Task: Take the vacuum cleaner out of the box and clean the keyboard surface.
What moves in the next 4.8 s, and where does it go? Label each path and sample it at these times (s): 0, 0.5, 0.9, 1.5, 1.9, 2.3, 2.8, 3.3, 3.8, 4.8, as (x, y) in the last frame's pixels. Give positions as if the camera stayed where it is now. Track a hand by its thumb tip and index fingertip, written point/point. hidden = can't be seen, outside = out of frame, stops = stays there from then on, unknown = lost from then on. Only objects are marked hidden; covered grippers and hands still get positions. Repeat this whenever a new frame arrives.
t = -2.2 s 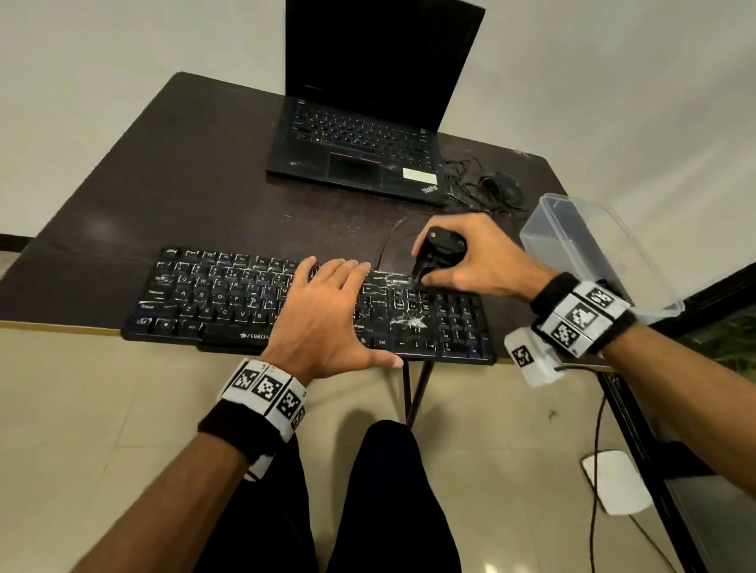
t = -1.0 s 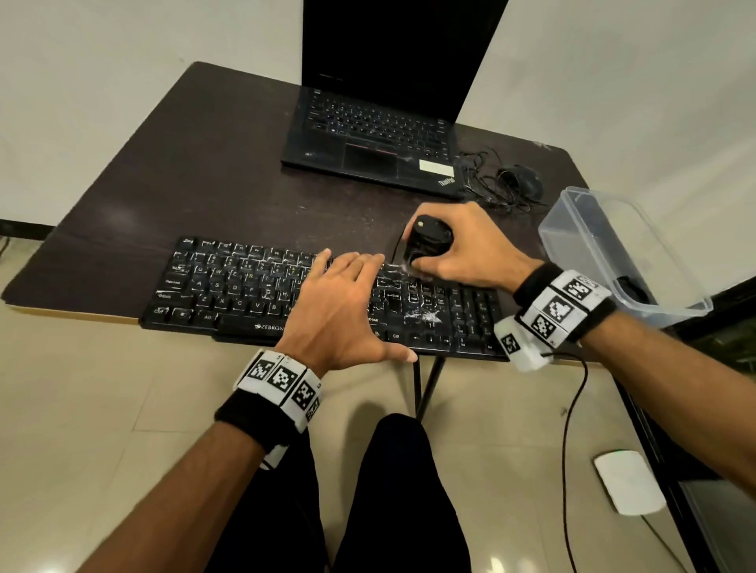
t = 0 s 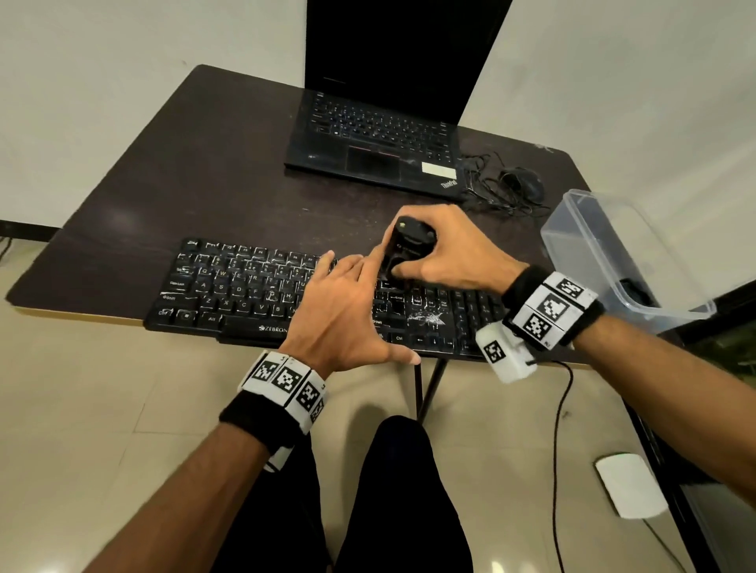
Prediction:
small black handheld vacuum cleaner: (409, 242) (418, 252) (414, 234) (414, 251) (447, 238) (424, 259) (421, 256) (429, 255) (414, 243) (456, 254)
left hand: (421, 360)/(375, 244) (421, 361)/(373, 246) (422, 364)/(374, 246) (422, 361)/(372, 244) (422, 362)/(376, 254) stops
right hand: (398, 270)/(391, 247) (408, 278)/(402, 254) (401, 260)/(398, 239) (404, 277)/(399, 254) (432, 267)/(432, 242) (416, 281)/(412, 259) (414, 280)/(405, 259) (421, 278)/(414, 256) (403, 267)/(416, 253) (437, 279)/(455, 260)

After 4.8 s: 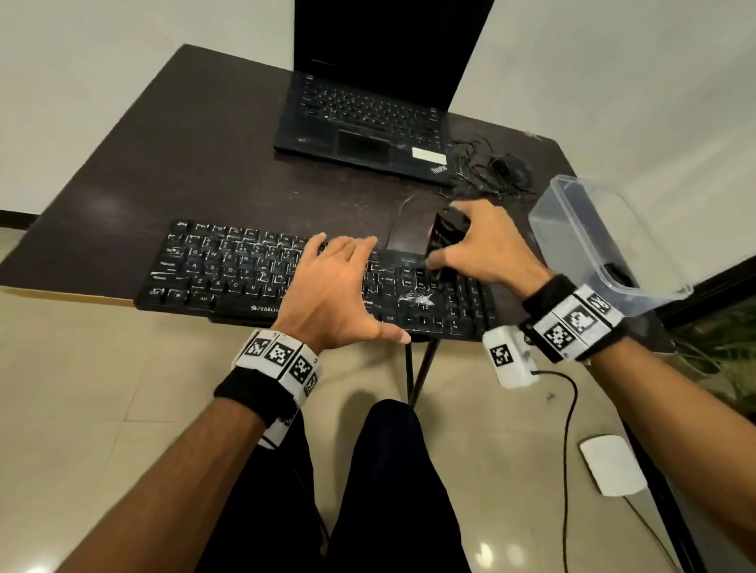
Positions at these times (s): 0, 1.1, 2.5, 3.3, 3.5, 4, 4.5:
small black handheld vacuum cleaner: (445, 236) (484, 265) (442, 266) (438, 233) (441, 259) (429, 222) (459, 246)
black full-size keyboard: (318, 279) (346, 284) stops
left hand: (411, 336)/(368, 240) (436, 340)/(396, 248) (391, 340)/(353, 242) stops
right hand: (427, 260)/(444, 242) (463, 285)/(475, 265) (425, 288)/(430, 264) (422, 254)/(435, 242) (423, 279)/(441, 268) (415, 244)/(427, 232) (437, 269)/(455, 257)

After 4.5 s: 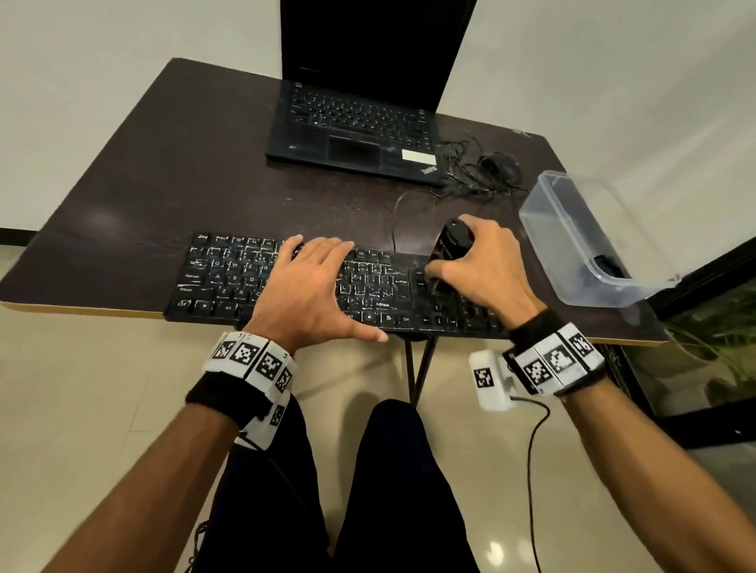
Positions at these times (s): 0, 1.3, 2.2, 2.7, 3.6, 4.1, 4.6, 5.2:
small black handheld vacuum cleaner: (450, 246) (446, 282) (480, 314) (472, 322) (468, 292) (465, 263) (454, 268) (460, 262)
right hand: (430, 269)/(447, 257) (421, 304)/(437, 284) (451, 325)/(467, 310) (448, 336)/(459, 315) (451, 317)/(446, 295) (450, 287)/(446, 264) (442, 292)/(437, 269) (444, 288)/(444, 263)

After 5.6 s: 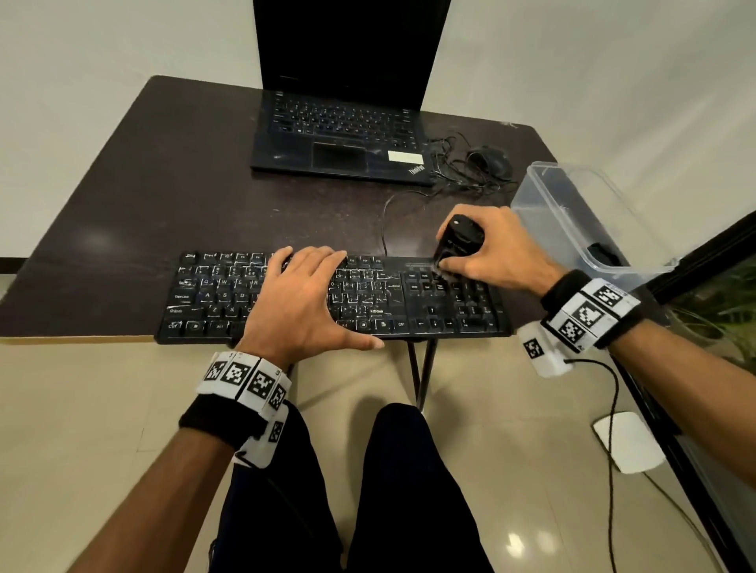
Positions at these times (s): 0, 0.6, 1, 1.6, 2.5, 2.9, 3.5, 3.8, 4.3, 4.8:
small black handheld vacuum cleaner: (457, 241) (436, 251) (422, 243) (441, 229) (408, 244) (408, 220) (382, 225) (392, 231) (440, 241) (456, 240)
right hand: (443, 268)/(444, 244) (427, 275)/(424, 251) (417, 264)/(412, 244) (429, 258)/(429, 236) (400, 269)/(398, 247) (397, 245)/(398, 224) (374, 254)/(374, 232) (383, 258)/(385, 236) (427, 262)/(432, 242) (443, 263)/(447, 242)

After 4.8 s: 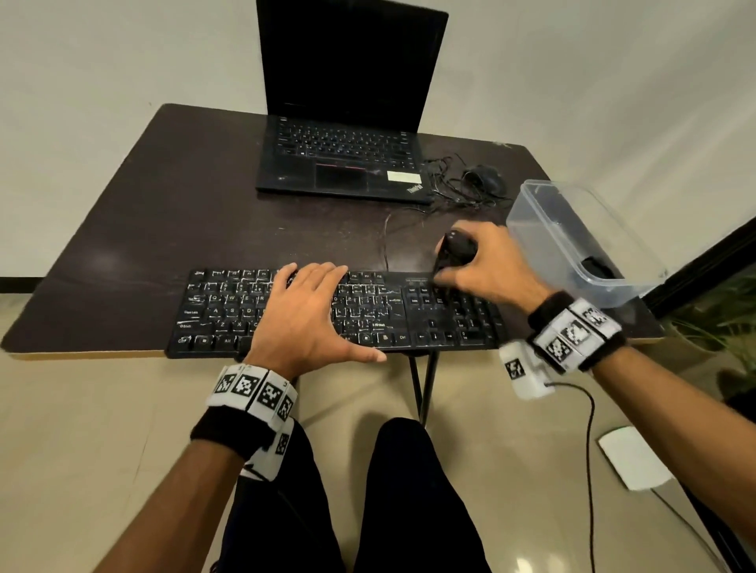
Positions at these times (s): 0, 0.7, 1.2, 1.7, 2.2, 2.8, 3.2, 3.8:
small black handheld vacuum cleaner: (454, 255) (454, 315) (434, 301) (438, 286) (444, 283) (419, 287) (407, 279) (402, 270)
right hand: (442, 277)/(445, 257) (441, 341)/(439, 317) (423, 322)/(419, 298) (416, 308)/(424, 289) (430, 302)/(430, 281) (409, 309)/(396, 290) (401, 300)/(385, 282) (398, 293)/(381, 278)

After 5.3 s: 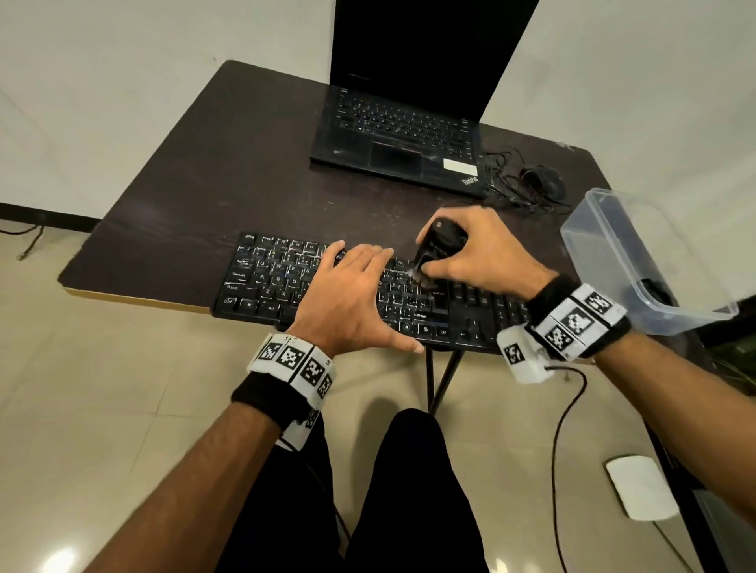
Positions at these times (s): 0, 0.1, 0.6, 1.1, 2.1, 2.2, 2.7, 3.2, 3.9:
small black handheld vacuum cleaner: (439, 245) (439, 242) (441, 242) (442, 241) (423, 234) (415, 237) (421, 227) (415, 225) (422, 239)
black full-size keyboard: (383, 293) (385, 294) (398, 298) stops
left hand: (422, 350)/(386, 252) (424, 351)/(388, 252) (433, 351)/(397, 253) (376, 345)/(348, 248) stops
right hand: (425, 272)/(420, 248) (426, 266)/(423, 244) (426, 268)/(426, 245) (430, 266)/(428, 245) (410, 259)/(410, 237) (406, 263)/(404, 243) (407, 251)/(413, 233) (398, 253)/(405, 233) (412, 264)/(417, 246)

